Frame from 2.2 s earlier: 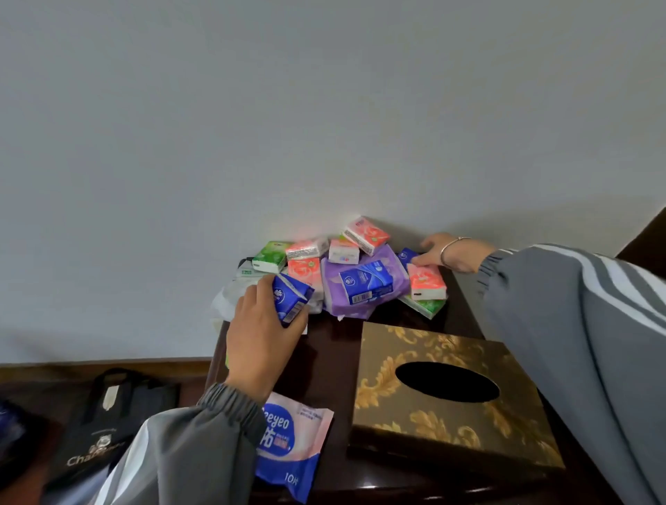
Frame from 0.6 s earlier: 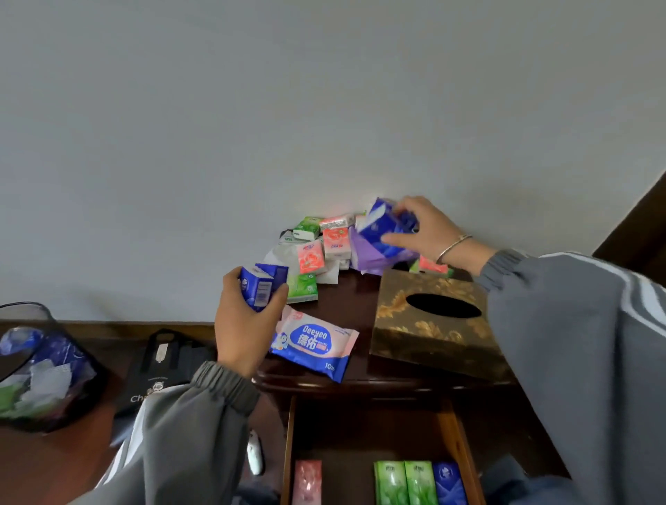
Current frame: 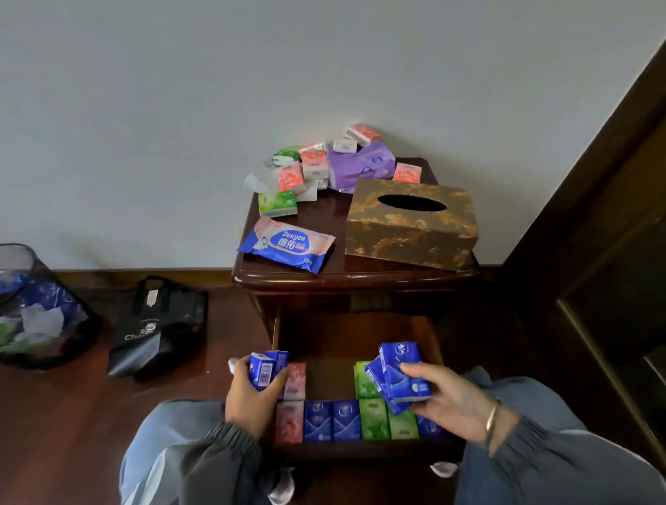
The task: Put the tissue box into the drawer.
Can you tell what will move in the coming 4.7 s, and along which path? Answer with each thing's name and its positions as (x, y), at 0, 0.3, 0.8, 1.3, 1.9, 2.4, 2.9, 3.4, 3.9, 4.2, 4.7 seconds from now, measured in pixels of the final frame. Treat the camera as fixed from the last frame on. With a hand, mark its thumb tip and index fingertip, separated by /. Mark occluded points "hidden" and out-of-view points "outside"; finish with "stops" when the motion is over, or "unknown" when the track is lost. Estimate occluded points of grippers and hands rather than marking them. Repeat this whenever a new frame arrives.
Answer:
blue pocket tissue packs: (267, 368) (250, 362) (237, 352) (254, 354) (330, 345) (332, 366) (336, 366) (339, 382) stops
blue pocket tissue packs: (400, 375) (336, 372) (318, 382) stops
left hand: (284, 373)/(261, 362) (271, 364)/(246, 359) (259, 354)/(239, 350) (277, 359)/(255, 350) (301, 382)/(278, 350) (287, 385)/(280, 371) (286, 383)/(278, 367) (287, 384)/(276, 365) (289, 386)/(280, 369) (282, 379)/(276, 368) (277, 265)/(270, 231)
right hand: (399, 372)/(383, 373) (331, 373)/(333, 371) (318, 383)/(332, 362) (311, 346)/(319, 342) (341, 344)/(337, 329) (341, 360)/(332, 348) (345, 359)/(336, 350) (335, 383)/(333, 367) (371, 375)/(378, 359) (355, 355)/(354, 344) (407, 240)/(418, 207)

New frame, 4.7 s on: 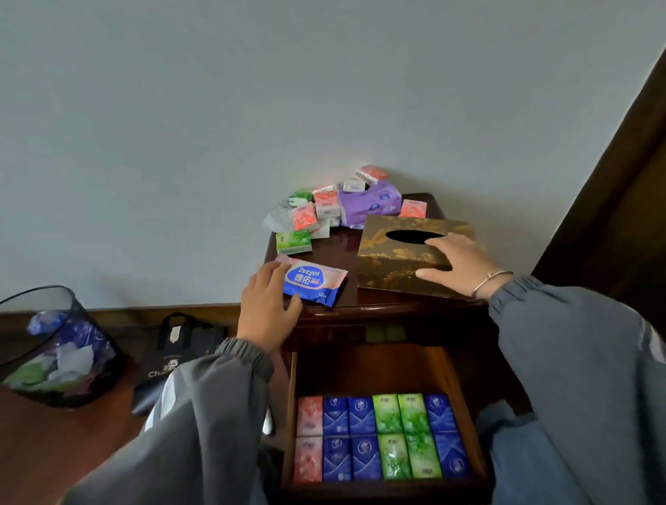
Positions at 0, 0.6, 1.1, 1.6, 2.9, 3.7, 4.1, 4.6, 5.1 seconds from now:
brown and gold tissue box: (416, 255) (436, 296) (387, 395) (365, 384) (364, 378) (355, 368) (344, 364) (342, 370) (341, 363)
pink and blue wet wipes pack: (308, 280) (313, 301) (215, 359) (222, 370) (220, 369) (217, 368) (220, 368) (221, 369) (304, 387)
left hand: (295, 296)/(288, 265) (309, 319)/(306, 286) (220, 375)/(209, 377) (223, 379)/(216, 382) (223, 370)/(217, 372) (220, 368)/(214, 369) (221, 369)/(216, 368) (224, 369)/(218, 370) (297, 375)/(308, 375)
right hand: (417, 270)/(426, 238) (453, 336)/(449, 293) (406, 412)/(391, 368) (376, 400)/(371, 365) (410, 362)/(413, 384) (390, 349)/(399, 368) (382, 364)/(388, 373) (384, 385)/(387, 383) (341, 393)/(337, 400)

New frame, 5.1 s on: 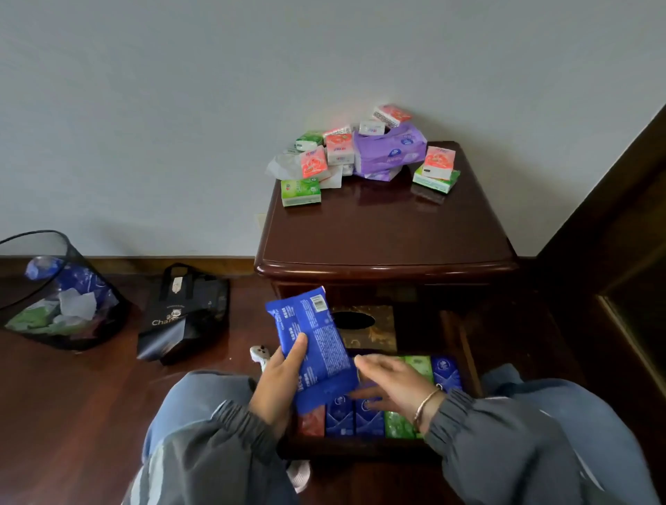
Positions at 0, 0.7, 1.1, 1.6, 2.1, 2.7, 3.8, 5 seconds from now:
pink and blue wet wipes pack: (312, 348) (448, 362) (457, 360) (378, 364) (423, 371) (428, 337) (416, 330) (416, 330)
left hand: (305, 337)/(316, 336) (292, 377)/(288, 374) (310, 368)/(304, 368) (366, 357)/(363, 350) (367, 356)/(363, 350) (315, 382)/(307, 375) (317, 386)/(302, 377) (354, 149)/(351, 124)
right hand: (352, 358)/(348, 364) (460, 382)/(459, 377) (469, 362)/(465, 360) (406, 393)/(403, 379) (431, 391)/(429, 386) (417, 353)/(420, 347) (410, 359)/(410, 365) (441, 230)/(457, 208)

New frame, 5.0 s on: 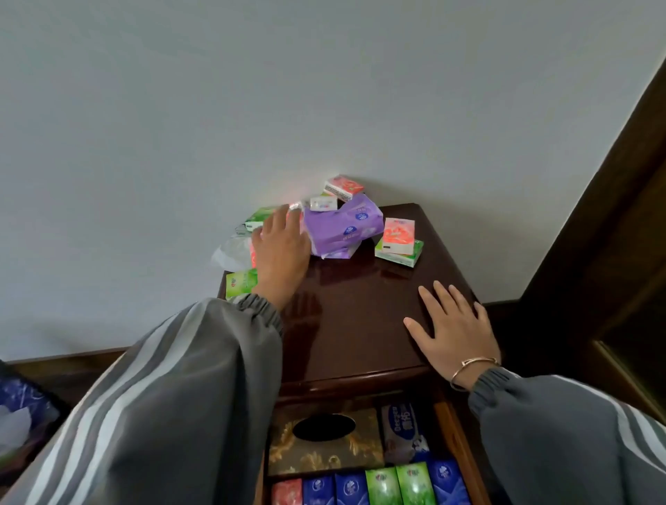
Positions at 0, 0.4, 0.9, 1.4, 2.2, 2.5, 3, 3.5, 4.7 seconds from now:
white and green plastic tissue packet: (234, 253) (243, 247) (249, 248) (199, 157) (409, 310) (419, 327) (401, 317) (404, 318) (412, 428)
pink pocket tissue pack: (285, 241) (285, 241) (285, 241) (285, 241) (285, 241) (309, 280) (240, 234) (241, 227) (256, 501)
pink pocket tissue pack: (251, 258) (251, 258) (251, 258) (251, 258) (251, 258) (251, 258) (251, 258) (243, 235) hidden
left hand: (300, 234)/(294, 207) (249, 258)/(234, 258) (240, 255)/(235, 252) (146, 172)/(150, 162) (293, 293)/(270, 262) (324, 290)/(292, 255) (258, 235)/(218, 217) (246, 241)/(228, 215) (274, 504)/(249, 455)
right hand: (409, 317)/(423, 285) (410, 317)/(424, 286) (409, 317)/(423, 287) (413, 314)/(423, 289) (440, 314)/(432, 299) (453, 329)/(447, 311) (432, 318)/(425, 306) (442, 319)/(437, 301) (430, 429)/(430, 425)

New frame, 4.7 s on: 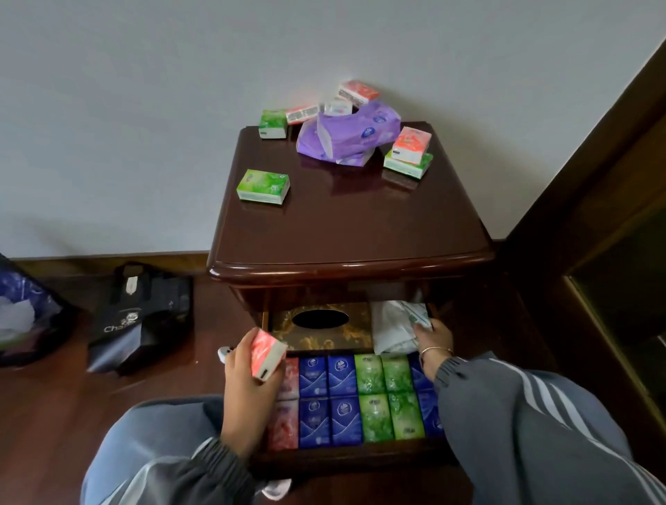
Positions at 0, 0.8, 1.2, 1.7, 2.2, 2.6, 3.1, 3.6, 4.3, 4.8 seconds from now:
pink pocket tissue pack: (267, 354) (263, 350) (241, 358) (180, 365) (224, 370) (240, 403) (314, 438) (312, 404) (299, 389) (265, 412)
pink pocket tissue pack: hidden hidden hidden (227, 322) (258, 326) (271, 349) (280, 372) (289, 393) (285, 405) hidden
upper wooden drawer: (354, 293) (354, 293) (355, 290) (360, 317) (360, 309) (365, 358) (366, 344) stops
left hand: (279, 364)/(258, 327) (280, 358)/(256, 322) (264, 356)/(235, 323) (237, 329)/(197, 292) (265, 340)/(228, 295) (276, 365)/(245, 319) (329, 412)/(318, 344) (330, 443)/(276, 342) (227, 412)/(238, 383) (226, 412)/(238, 382)
right hand: (414, 327)/(414, 326) (384, 339)/(393, 324) (373, 307)/(372, 302) (380, 379)/(377, 363) (351, 351)/(362, 312) (369, 438)/(409, 466) (333, 347)/(329, 360) (310, 375)/(317, 366) (301, 378)/(312, 372) (280, 400)/(289, 401)

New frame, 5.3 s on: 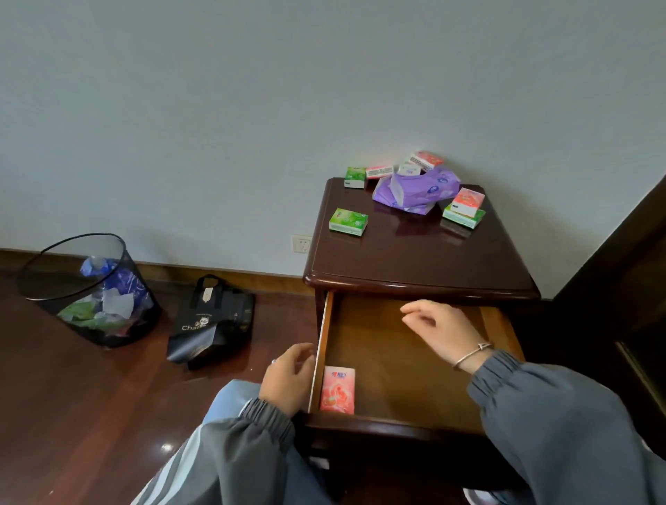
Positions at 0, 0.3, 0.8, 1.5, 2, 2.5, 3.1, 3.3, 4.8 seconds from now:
stacked pink and green tissue packs: (465, 207) (465, 207) (465, 207) (466, 224) (387, 216) (304, 211) (282, 210) (284, 213) (322, 320)
green pocket tissue pack: (349, 222) (349, 222) (349, 222) (349, 222) (349, 222) (348, 220) (333, 180) (342, 193) (383, 371)
green pocket tissue pack: (355, 177) (355, 177) (355, 177) (355, 177) (355, 177) (355, 177) (357, 170) hidden (391, 400)
left hand: (312, 356)/(312, 344) (345, 276)/(347, 261) (480, 208)/(483, 180) (476, 240)/(475, 214) (399, 229)/(398, 200) (319, 216)/(309, 191) (295, 212)/(283, 189) (296, 217)/(284, 193) (340, 329)/(323, 292)
right hand: (406, 315)/(399, 309) (477, 277)/(492, 259) (475, 274)/(483, 259) (481, 277)/(486, 261) (486, 274)/(489, 262) (343, 233)/(349, 202) (328, 187)/(343, 169) (337, 203)/(347, 187) (365, 390)/(396, 356)

